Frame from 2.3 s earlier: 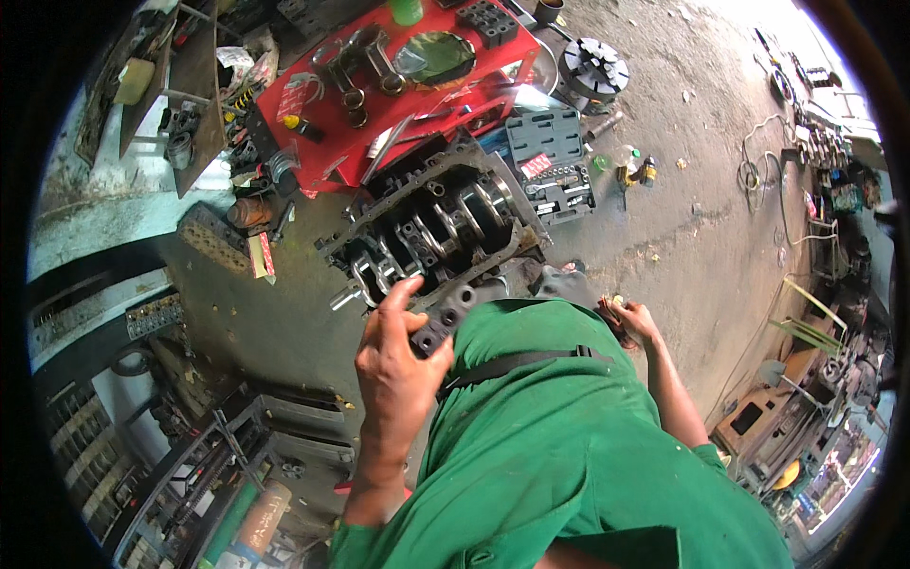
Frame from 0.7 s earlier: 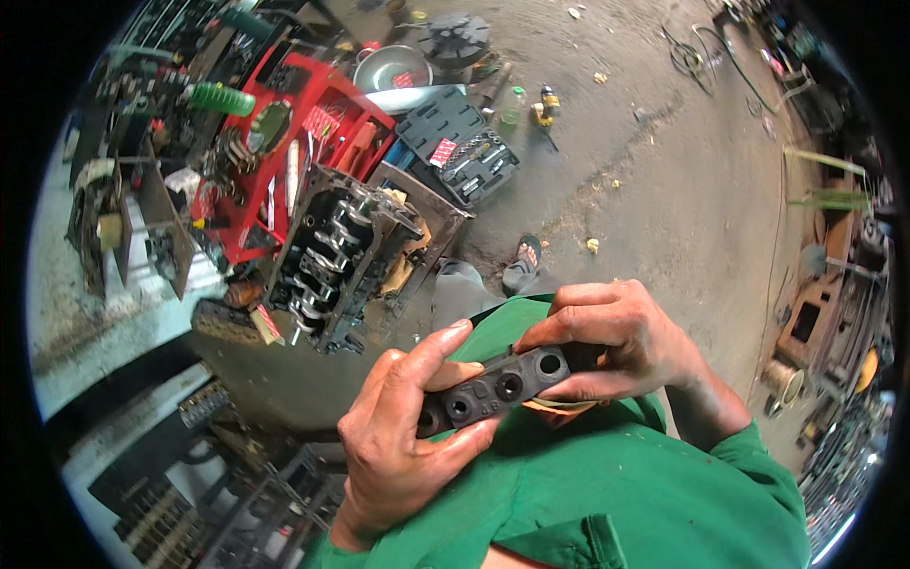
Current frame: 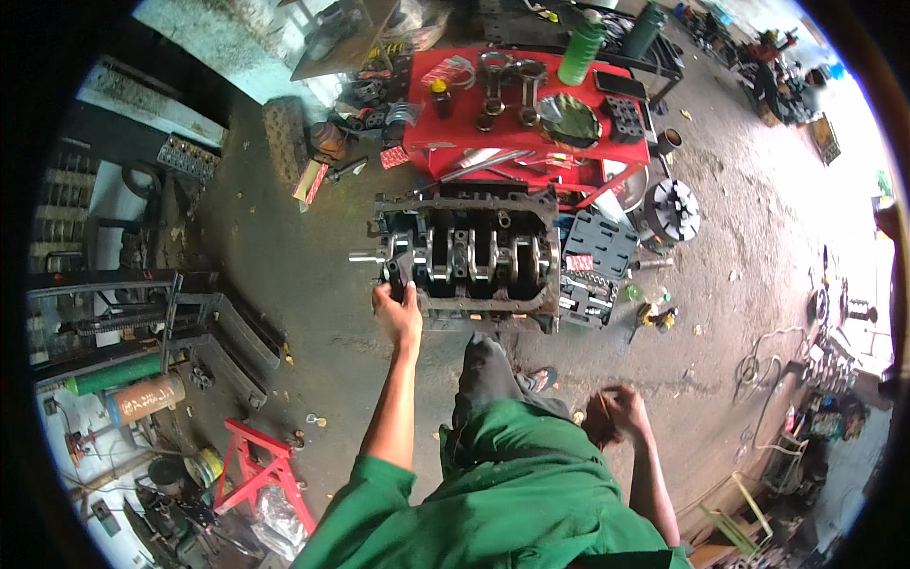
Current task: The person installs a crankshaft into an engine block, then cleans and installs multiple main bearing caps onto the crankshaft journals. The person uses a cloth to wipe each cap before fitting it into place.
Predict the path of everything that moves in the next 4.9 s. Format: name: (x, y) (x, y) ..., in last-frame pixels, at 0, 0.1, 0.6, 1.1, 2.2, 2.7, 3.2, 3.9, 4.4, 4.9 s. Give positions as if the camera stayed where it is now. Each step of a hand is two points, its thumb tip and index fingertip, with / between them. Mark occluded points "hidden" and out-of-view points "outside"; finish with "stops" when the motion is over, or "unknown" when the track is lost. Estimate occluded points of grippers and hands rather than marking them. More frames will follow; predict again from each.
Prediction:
dark main bearing cap: (400, 272) (401, 258) (419, 255) (416, 257) (447, 251) stops
orange and green cloth: (599, 421) (607, 434) (592, 443) (581, 433) (560, 483) (592, 329) (594, 336) (593, 397) (583, 425) (572, 444)
clear plastic bag of bearing shells: (402, 114) (402, 114) (402, 114) (402, 114) (389, 127) (431, 161) (575, 280) (588, 315) (557, 108) (558, 111)
curved silver bearing shell: hidden hidden hidden hidden hidden hidden hidden (613, 349) (611, 403) (602, 427)
left hand: (410, 283)/(392, 288) (409, 266)/(391, 269) (425, 260)/(406, 255) (428, 268)/(413, 261) (402, 133)/(379, 111) (443, 181)/(430, 128) (550, 308)/(625, 253) (549, 315)/(623, 297) (580, 114)/(573, 97) (590, 113)/(584, 113)
right hand: (600, 396)/(606, 392) (604, 410)/(610, 408) (597, 419)/(598, 421) (585, 414)/(586, 425) (568, 465)/(566, 474) (606, 307)/(608, 299) (604, 283)/(600, 281) (617, 365)/(606, 359) (600, 404)/(601, 405) (596, 427)/(600, 424)

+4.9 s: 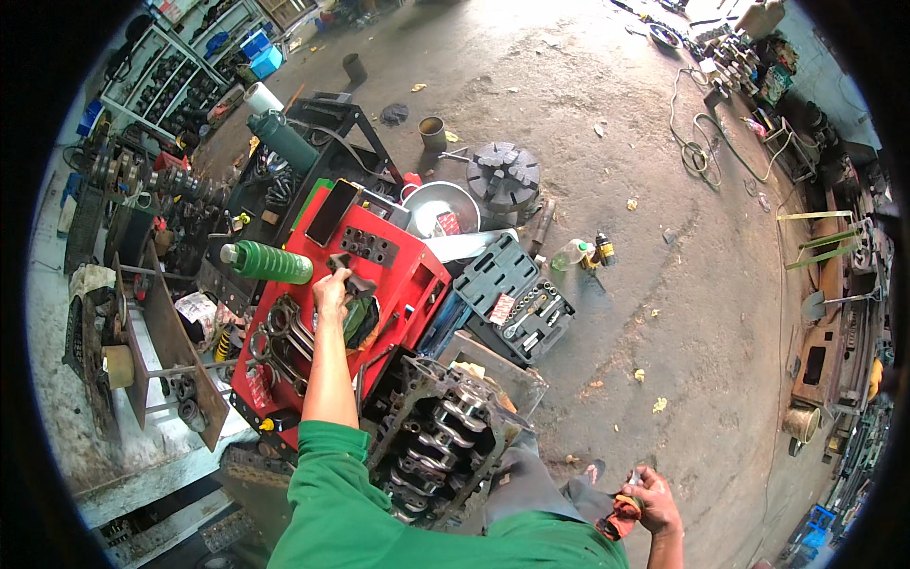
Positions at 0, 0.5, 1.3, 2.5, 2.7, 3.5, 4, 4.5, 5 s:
main bearing cap with bright-rimmed holes: (351, 275) (420, 408) (729, 529) (740, 523) (746, 539) (708, 545) (724, 551) (750, 545) (730, 521)
orange and green cloth: (620, 518) (634, 477) (774, 459) (745, 486) (738, 503) (722, 507) (729, 516) (740, 547) (699, 532)
curved silver bearing shell: (633, 478) (625, 432) (809, 415) (759, 456) (749, 482) (735, 513) (727, 530) (764, 489) (740, 455)
left hand: (347, 268)/(346, 272) (389, 409)/(414, 382) (704, 522)/(710, 508) (711, 514)/(735, 482) (752, 522)/(747, 483) (688, 533)/(710, 487) (698, 539)/(717, 512) (744, 542)/(745, 506) (724, 540)/(701, 515)
right hand: (626, 490)/(631, 473) (654, 444)/(642, 441) (791, 450)/(790, 445) (767, 454)/(757, 454) (740, 501)/(745, 491) (725, 532)/(728, 528) (754, 498)/(736, 507) (777, 482)/(758, 487) (769, 436)/(748, 458)

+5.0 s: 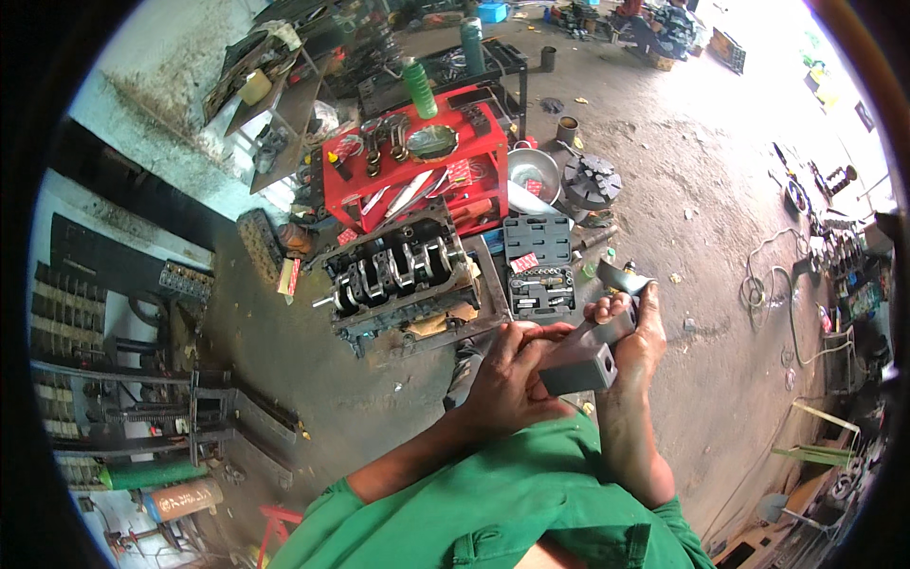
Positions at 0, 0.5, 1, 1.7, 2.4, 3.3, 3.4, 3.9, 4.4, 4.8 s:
main bearing cap with bright-rimmed holes: (586, 353) (576, 326) (526, 328) (550, 361) (551, 373) (556, 363) (554, 371) (551, 382) (526, 343) (532, 345)
orange and green cloth: (547, 356) (555, 307) (560, 322) (581, 345) (586, 336) (597, 367) (596, 354) (582, 368) (620, 350) (570, 367)
curved silver bearing shell: (620, 277) (633, 288) (572, 323) (598, 346) (579, 388) hidden hidden hidden hidden (640, 371)
left hand: (568, 409)/(559, 339) (555, 346)/(545, 297) (482, 290)/(554, 285) (517, 309)/(572, 305) (514, 328)/(569, 320) (526, 305)/(570, 338) (538, 327)/(577, 325) (539, 320)/(581, 334) (513, 282)/(560, 329) (510, 298)/(557, 332)
right hand: (658, 286)/(630, 295) (660, 303)/(636, 293) (609, 384)/(614, 363) (643, 392)/(643, 380) (556, 393)/(581, 348) (589, 416)/(597, 400) (576, 411)/(572, 380) (579, 438)/(568, 410) (621, 379)/(611, 347) (641, 373)/(630, 371)

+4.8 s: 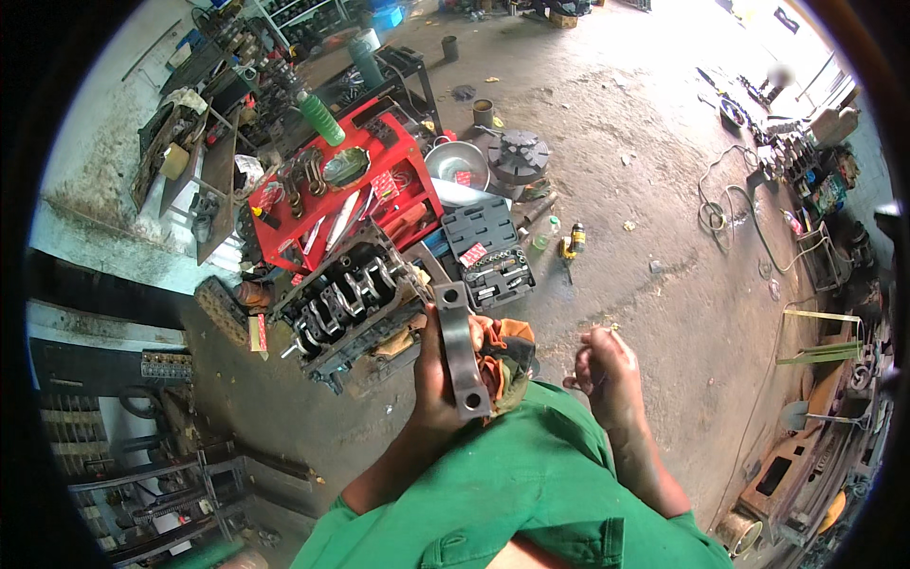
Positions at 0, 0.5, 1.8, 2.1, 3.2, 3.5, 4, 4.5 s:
main bearing cap with bright-rimmed holes: (459, 350) (494, 365) (481, 365) (482, 360) (460, 363) (447, 361) (437, 332) (462, 343)
orange and green cloth: (505, 361) (537, 358) (518, 345) (510, 327) (512, 356) (587, 312) (485, 413) (490, 400)
curved silver bearing shell: (590, 341) (523, 358) (485, 372) (487, 370) (463, 365) (450, 362) (447, 349) hidden
left hand: (425, 310)/(481, 331) (449, 311)/(518, 326) (428, 299)/(507, 302) (425, 294)/(494, 309) (412, 300)/(490, 307) (380, 306)/(456, 319) (375, 309)/(437, 303) (420, 316)/(471, 318)
right hand: (591, 343)/(579, 344) (543, 429)/(543, 392) (514, 435)/(503, 410) (520, 425)/(511, 380) (510, 346)/(510, 313) (596, 297)/(607, 274) (485, 395)/(515, 371) (464, 370)/(491, 356)

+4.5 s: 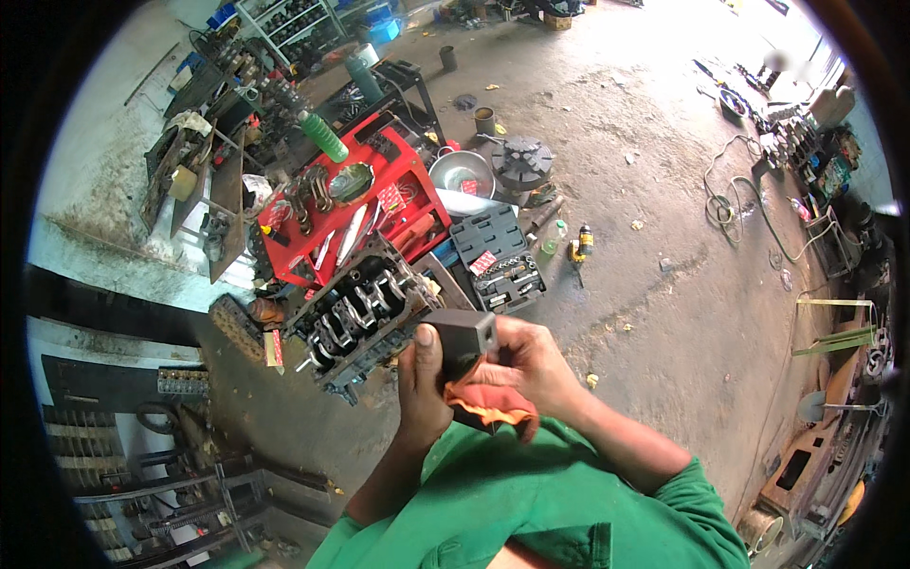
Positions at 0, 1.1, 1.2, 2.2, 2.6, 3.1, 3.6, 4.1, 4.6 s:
main bearing cap with bright-rimmed holes: (461, 350) (520, 369) (519, 370) (529, 384) (535, 395) (551, 401) (527, 364) (410, 296) (398, 283)
orange and green cloth: (492, 405) (548, 442) (548, 443) (557, 452) (565, 461) (580, 466) (548, 426) (509, 351) (573, 444)
left hand: (417, 325)/(469, 325) (491, 366)/(447, 312) (491, 371)/(445, 314) (514, 374)/(467, 320) (538, 395)/(474, 322) (556, 396)/(489, 327) (518, 350)/(497, 310) (399, 297)/(382, 288) (405, 283)/(383, 275)
right hand: (465, 376)/(492, 362) (532, 416)/(540, 339) (532, 422)/(540, 343) (539, 434)/(550, 358) (549, 439)/(559, 368) (562, 444)/(584, 374) (559, 396)/(557, 349) (508, 333)/(518, 302) (575, 421)/(589, 423)

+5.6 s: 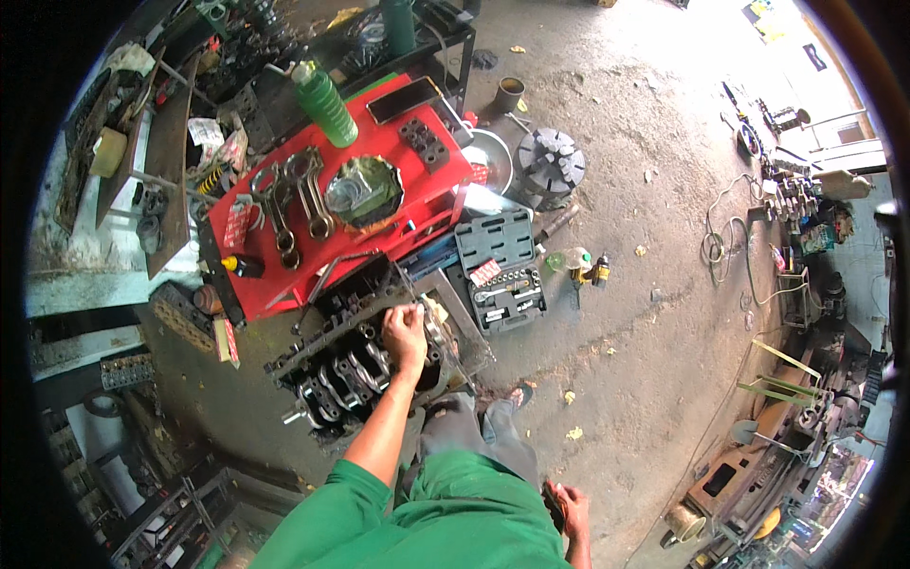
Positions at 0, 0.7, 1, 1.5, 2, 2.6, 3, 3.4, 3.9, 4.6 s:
orange and green cloth: (555, 505) (556, 505) (565, 496) (519, 370) (504, 423) (555, 434) (575, 390) (609, 415) (664, 441) (686, 512)
clear plastic bag of bearing shells: (347, 196) (349, 189) (358, 188) (446, 271) (461, 356) (449, 353) (361, 176) (347, 187) stops
second curved silver bearing shell: hidden hidden hidden hidden hidden (537, 386) (598, 341) (651, 364) (696, 455) hidden
left hand: (418, 308)/(412, 311) (353, 198)/(333, 175) (362, 211)/(350, 169) (430, 298)/(422, 213) (459, 397)/(468, 328) (423, 368)/(442, 314) (372, 186)/(352, 159) (612, 420)/(606, 388) (658, 450)/(666, 428) (689, 537)/(696, 489)
right hand: (558, 487)/(556, 489) (559, 486)/(554, 495) (567, 472)/(565, 487) (519, 313)/(507, 291) (486, 363)/(487, 354) (569, 368)/(559, 363) (603, 346)/(605, 347) (642, 388)/(634, 386) (692, 473)/(691, 456) (683, 522)/(671, 508)

